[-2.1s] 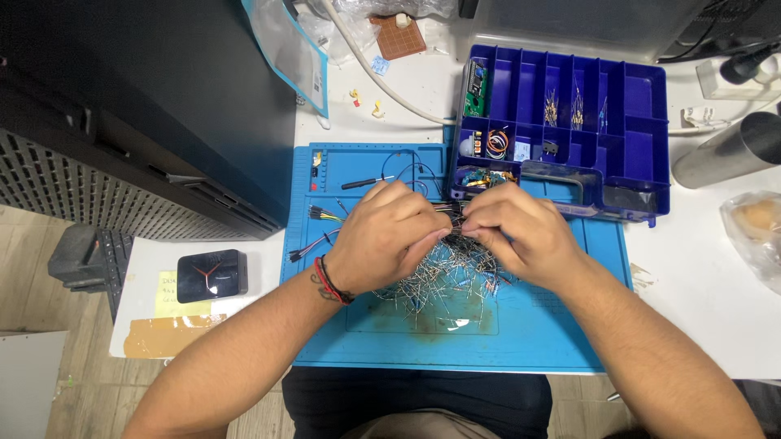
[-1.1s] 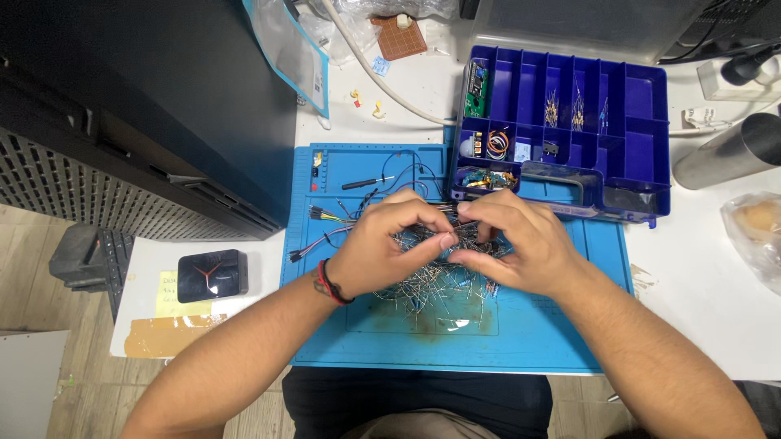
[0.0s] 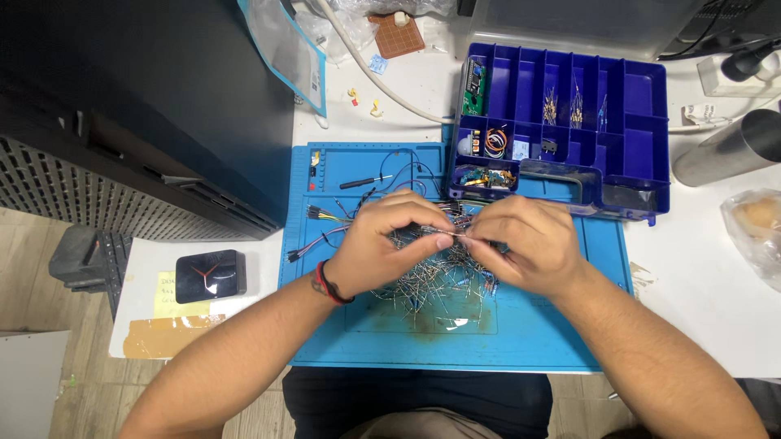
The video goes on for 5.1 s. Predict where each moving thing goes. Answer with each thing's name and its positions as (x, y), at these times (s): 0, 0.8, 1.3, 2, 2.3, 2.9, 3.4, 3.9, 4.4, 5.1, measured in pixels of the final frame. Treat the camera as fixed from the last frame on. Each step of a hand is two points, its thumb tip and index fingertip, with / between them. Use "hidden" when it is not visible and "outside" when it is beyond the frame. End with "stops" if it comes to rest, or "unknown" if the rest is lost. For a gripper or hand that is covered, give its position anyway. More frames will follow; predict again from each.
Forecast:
left hand: (450, 238)/(452, 229) (444, 233)/(445, 230) (443, 231)/(443, 229) (448, 233)/(447, 231) (445, 227)/(447, 220) (445, 225)/(449, 208) (422, 207)/(426, 193) (379, 211)/(391, 199) (380, 210)/(393, 201) (442, 234)/(453, 203)
right hand: (465, 232)/(470, 235) (460, 232)/(458, 236) (459, 231)/(457, 234) (461, 232)/(457, 233) (449, 245)/(456, 197) (469, 218)/(483, 174) (566, 113)/(602, 49) (460, 278)/(463, 258) (428, 280)/(441, 263) (459, 228)/(452, 226)

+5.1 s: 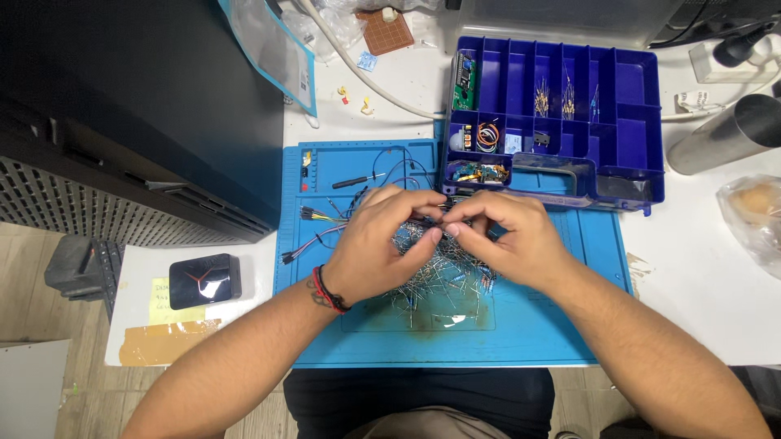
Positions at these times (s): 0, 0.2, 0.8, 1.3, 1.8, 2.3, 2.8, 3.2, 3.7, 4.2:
small resistor with wire leads: (441, 224) (446, 225) (446, 232) (451, 234) (449, 230) (441, 220) (449, 232) (450, 232) (447, 236) (453, 239)
left hand: (437, 232)/(446, 200) (441, 224)/(450, 205) (442, 232)/(447, 230) (448, 237)/(451, 229) (442, 230)/(445, 228) (432, 217)/(433, 215) (442, 231)/(443, 229) (441, 232)/(445, 227) (442, 236)/(448, 232) (446, 239)/(450, 236)
right hand: (453, 225)/(446, 223) (455, 223)/(452, 221) (453, 226)/(448, 225) (462, 224)/(458, 229) (460, 225)/(457, 231) (480, 211)/(479, 203) (459, 226)/(453, 228) (457, 229)/(454, 232) stops

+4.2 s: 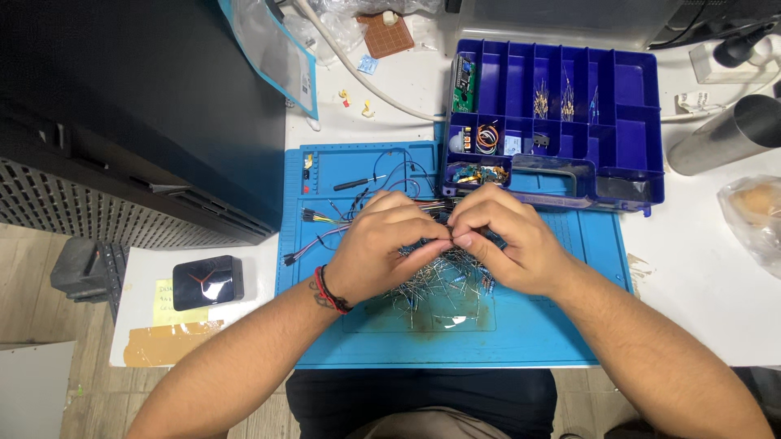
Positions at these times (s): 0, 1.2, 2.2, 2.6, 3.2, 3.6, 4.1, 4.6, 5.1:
right hand: (457, 231)/(453, 237) (443, 260)/(443, 205) (457, 230)/(454, 232) (454, 232)/(453, 231) (452, 232)/(454, 232) (456, 233)/(460, 229) (453, 229)/(463, 232) (458, 227)/(465, 231) (463, 225)/(466, 231)

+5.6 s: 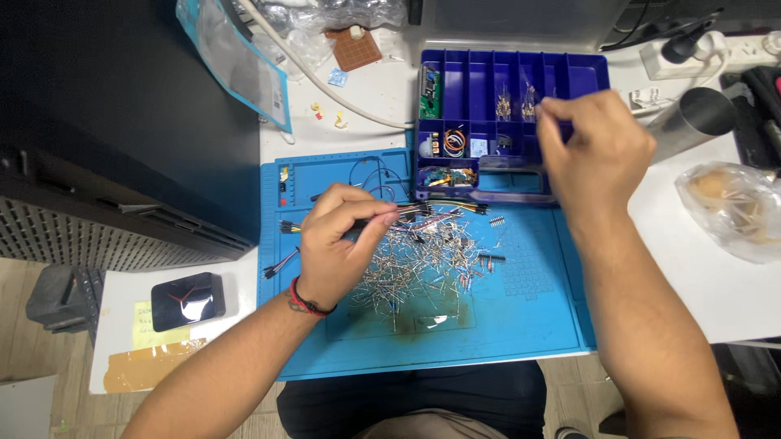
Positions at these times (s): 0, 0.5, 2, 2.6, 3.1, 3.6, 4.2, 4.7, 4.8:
left hand: (394, 214)/(393, 208) (395, 215)/(393, 210) (427, 252)/(427, 247) (420, 240)/(419, 234) (418, 241)/(423, 241) (416, 240)/(421, 237) (419, 246)/(424, 246) (419, 243)/(424, 232) (418, 240)/(421, 227)
right hand: (548, 104)/(546, 104) (550, 104)/(551, 73) (457, 193)/(445, 189) (430, 236)/(427, 233) (429, 236)/(429, 239) (427, 236)/(430, 237) (424, 240)/(431, 243) (427, 234)/(432, 237) (427, 233)/(428, 237)

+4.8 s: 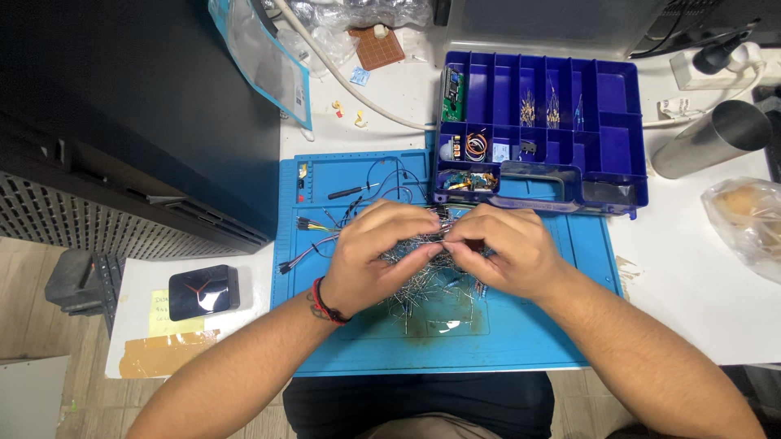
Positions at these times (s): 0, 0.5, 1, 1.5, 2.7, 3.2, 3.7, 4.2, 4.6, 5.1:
left hand: (438, 244)/(442, 231) (435, 237)/(440, 234) (435, 237)/(437, 233) (429, 228)/(432, 224) (432, 234)/(439, 230) (427, 229)/(434, 226) (431, 234)/(437, 227) (436, 244)/(432, 241) stops
right hand: (447, 237)/(448, 241) (447, 232)/(443, 230) (449, 226)/(446, 226) (462, 215)/(454, 220) (447, 229)/(444, 234) (467, 215)/(461, 218) (439, 248)/(442, 225) (441, 246)/(447, 245) stops

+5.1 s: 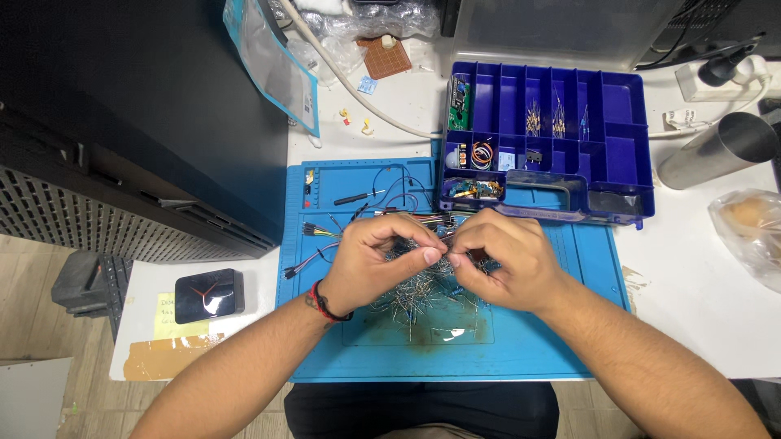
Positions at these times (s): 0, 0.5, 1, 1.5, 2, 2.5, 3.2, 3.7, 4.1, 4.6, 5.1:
small resistor with wire leads: (447, 254) (446, 250) (485, 188) hidden hidden hidden hidden hidden hidden hidden hidden
small resistor with wire leads: hidden hidden hidden hidden hidden hidden (441, 225) (438, 236) (438, 234) (443, 244) (442, 241)
left hand: (441, 255)/(435, 247) (444, 253)/(441, 249) (437, 240)/(434, 216) (403, 216)/(411, 201) (328, 180)/(338, 174) (341, 185)/(350, 179) (440, 249)/(437, 221) (430, 237)/(436, 231) (431, 233)/(432, 223) (437, 242)/(436, 239) (434, 239)/(439, 236)
right hand: (449, 249)/(453, 255) (447, 245)/(451, 252) (497, 181)/(500, 188) (537, 126)/(547, 111) (398, 312)/(391, 267) (408, 278)/(409, 265) (452, 222)/(450, 209) (442, 232)/(439, 231) (443, 234)/(441, 236) (443, 240)/(446, 243) (436, 243)/(442, 241)

